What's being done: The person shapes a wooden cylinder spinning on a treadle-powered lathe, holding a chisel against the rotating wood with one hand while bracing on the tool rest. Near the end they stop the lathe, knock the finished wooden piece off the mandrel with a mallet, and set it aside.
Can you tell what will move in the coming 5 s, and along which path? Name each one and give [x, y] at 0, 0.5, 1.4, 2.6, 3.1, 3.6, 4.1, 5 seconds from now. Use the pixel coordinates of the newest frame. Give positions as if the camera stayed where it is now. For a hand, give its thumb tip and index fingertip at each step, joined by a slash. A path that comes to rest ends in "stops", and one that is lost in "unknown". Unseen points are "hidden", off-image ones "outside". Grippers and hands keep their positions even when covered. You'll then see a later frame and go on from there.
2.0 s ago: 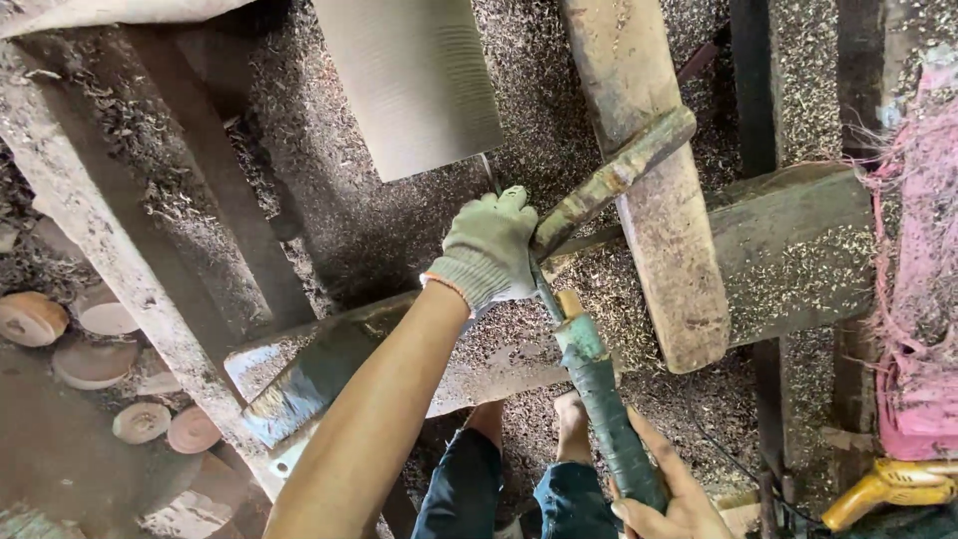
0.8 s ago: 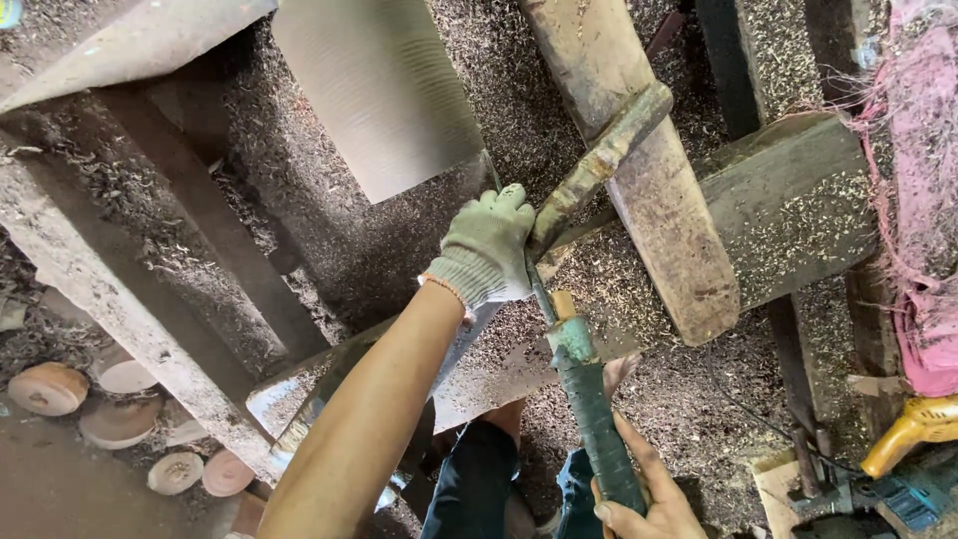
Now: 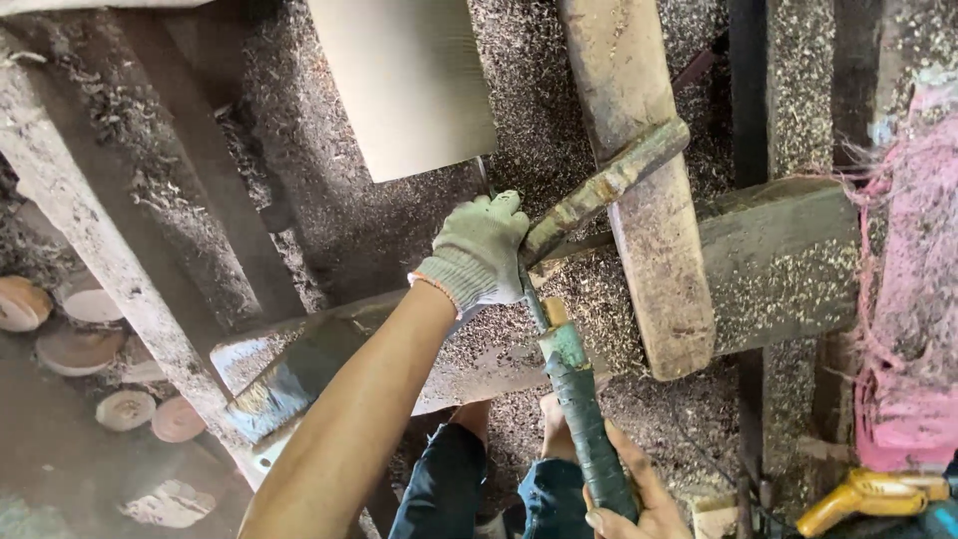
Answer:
long chisel with tape-wrapped handle: [570, 370] [578, 364] [575, 351] [564, 364] [571, 363] [587, 361] [594, 351] [607, 333]
left hand: [501, 284]/[508, 240] [507, 292]/[503, 248] [493, 273]/[492, 234] [504, 275]/[517, 233] [498, 274]/[516, 239] [506, 276]/[512, 243] [509, 273]/[509, 239] [519, 266]/[521, 228]
right hand: [589, 515]/[609, 430] [613, 500]/[622, 418] [616, 483]/[615, 397] [570, 507]/[594, 430] [586, 516]/[607, 423] [618, 505]/[626, 414] [637, 491]/[633, 397] [667, 468]/[653, 371]

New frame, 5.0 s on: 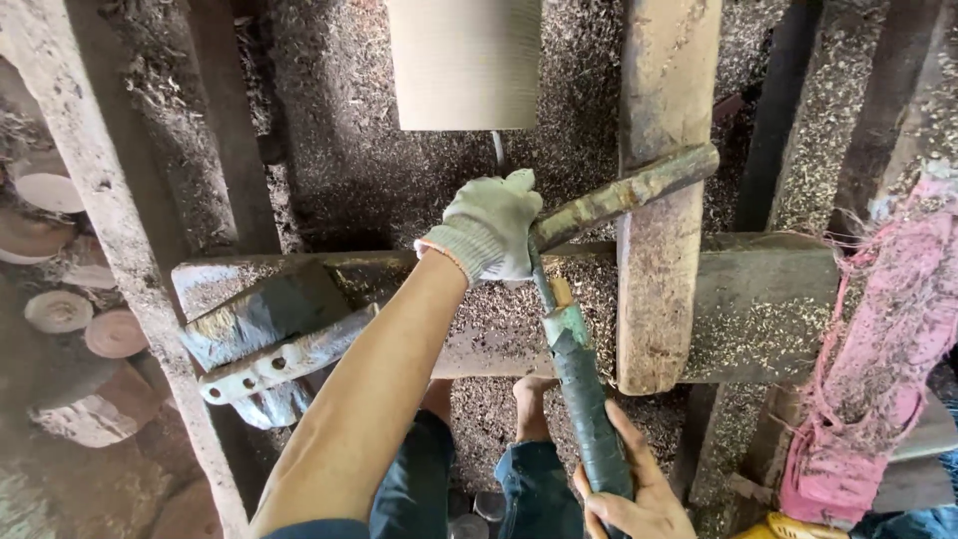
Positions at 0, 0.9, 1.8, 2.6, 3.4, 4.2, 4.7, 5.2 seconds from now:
left hand: [501, 264]/[514, 226] [492, 261]/[497, 226] [498, 264]/[498, 220] [500, 263]/[502, 220] [499, 253]/[510, 230] [496, 266]/[507, 229] [506, 287]/[502, 235] [514, 274]/[504, 229]
right hand: [595, 503]/[607, 403] [603, 497]/[610, 405] [605, 489]/[609, 393] [607, 497]/[612, 395] [592, 536]/[614, 428] [613, 519]/[623, 414] [619, 500]/[623, 404] [621, 504]/[624, 401]

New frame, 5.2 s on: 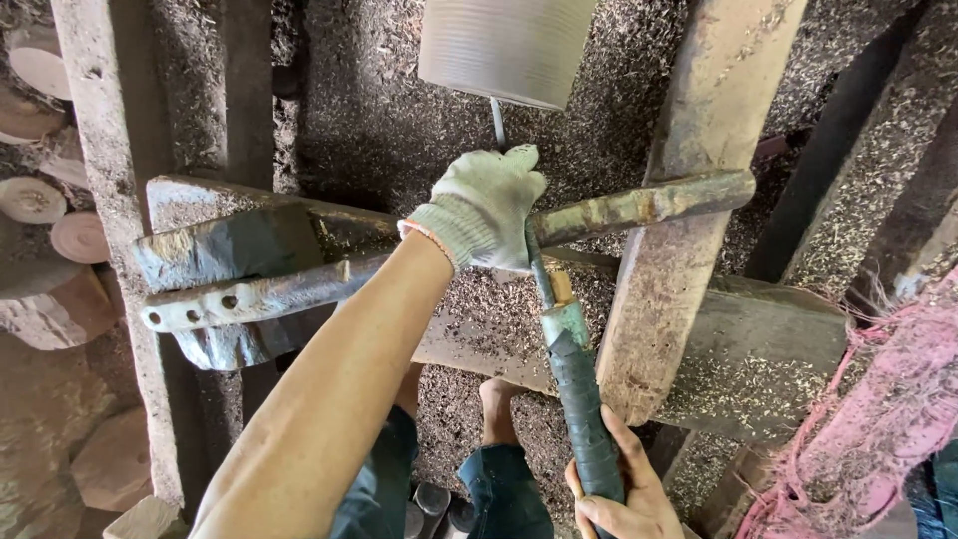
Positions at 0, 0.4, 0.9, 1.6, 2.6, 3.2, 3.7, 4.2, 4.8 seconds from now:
long chisel with tape-wrapped handle: [570, 350] [569, 343] [577, 357] [640, 437] outside outside outside outside outside
tool rest bar with holes: [464, 247] [464, 247] [464, 247] [463, 266] [421, 226] [747, 130] [697, 86] [662, 55] [675, 105]
left hand: [513, 259]/[510, 211] [508, 260]/[506, 208] [514, 272]/[515, 225] [577, 257]/[584, 191] [509, 226]/[478, 220] [816, 70]/[744, 106] unknown
right hand: [586, 511]/[599, 408] [584, 501]/[598, 399] [588, 516]/[609, 421] [709, 528]/[686, 489] outside outside unknown

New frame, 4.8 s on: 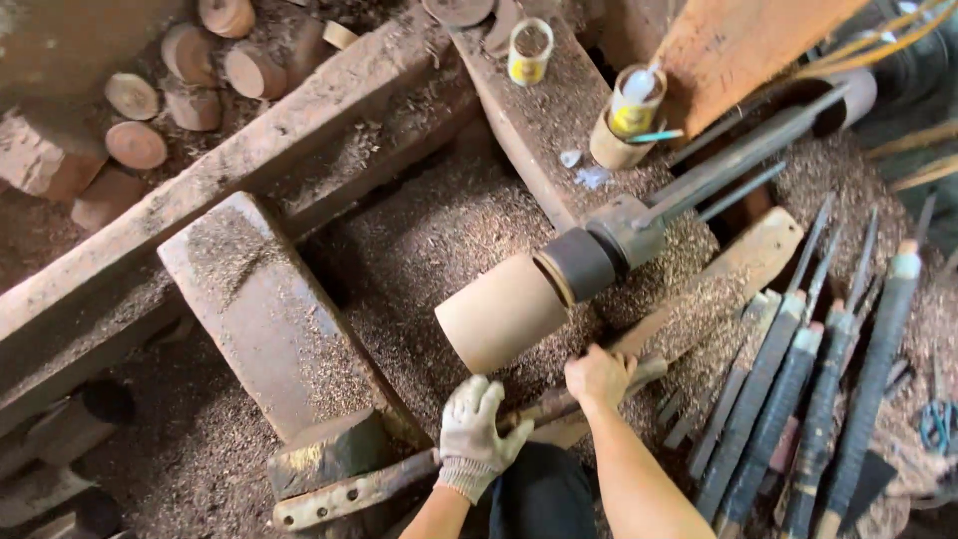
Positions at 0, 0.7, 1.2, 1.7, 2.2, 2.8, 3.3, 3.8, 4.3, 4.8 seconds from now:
tool rest bar with holes: [472, 442] [484, 420] [488, 414] [487, 415] [481, 419] [484, 412] [482, 415] [481, 416] [486, 397] hidden
chunky dark wooden block: [332, 464] [332, 464] [332, 464] [332, 464] [332, 464] [332, 464] [332, 464] [332, 464] [332, 464] [254, 349]
turned wooden cylinder: [500, 313] [513, 297] [517, 293] [518, 291] [503, 291] stops
left hand: [529, 414]/[499, 383] [522, 288]/[473, 246] [522, 297]/[472, 250] [515, 303]/[463, 259] [504, 387]/[475, 344] [509, 425]/[477, 386] [510, 423]/[476, 386] [508, 423]/[479, 389] [416, 456]/[412, 436] [312, 334]/[318, 316]
right hand: [575, 351]/[586, 356] [574, 341]/[585, 345] [573, 335]/[585, 344] [572, 335]/[582, 346] [567, 334]/[580, 349] [566, 339]/[579, 346] [566, 336]/[578, 347] [563, 333]/[575, 345] [633, 386]/[651, 381] [555, 312]/[536, 300]

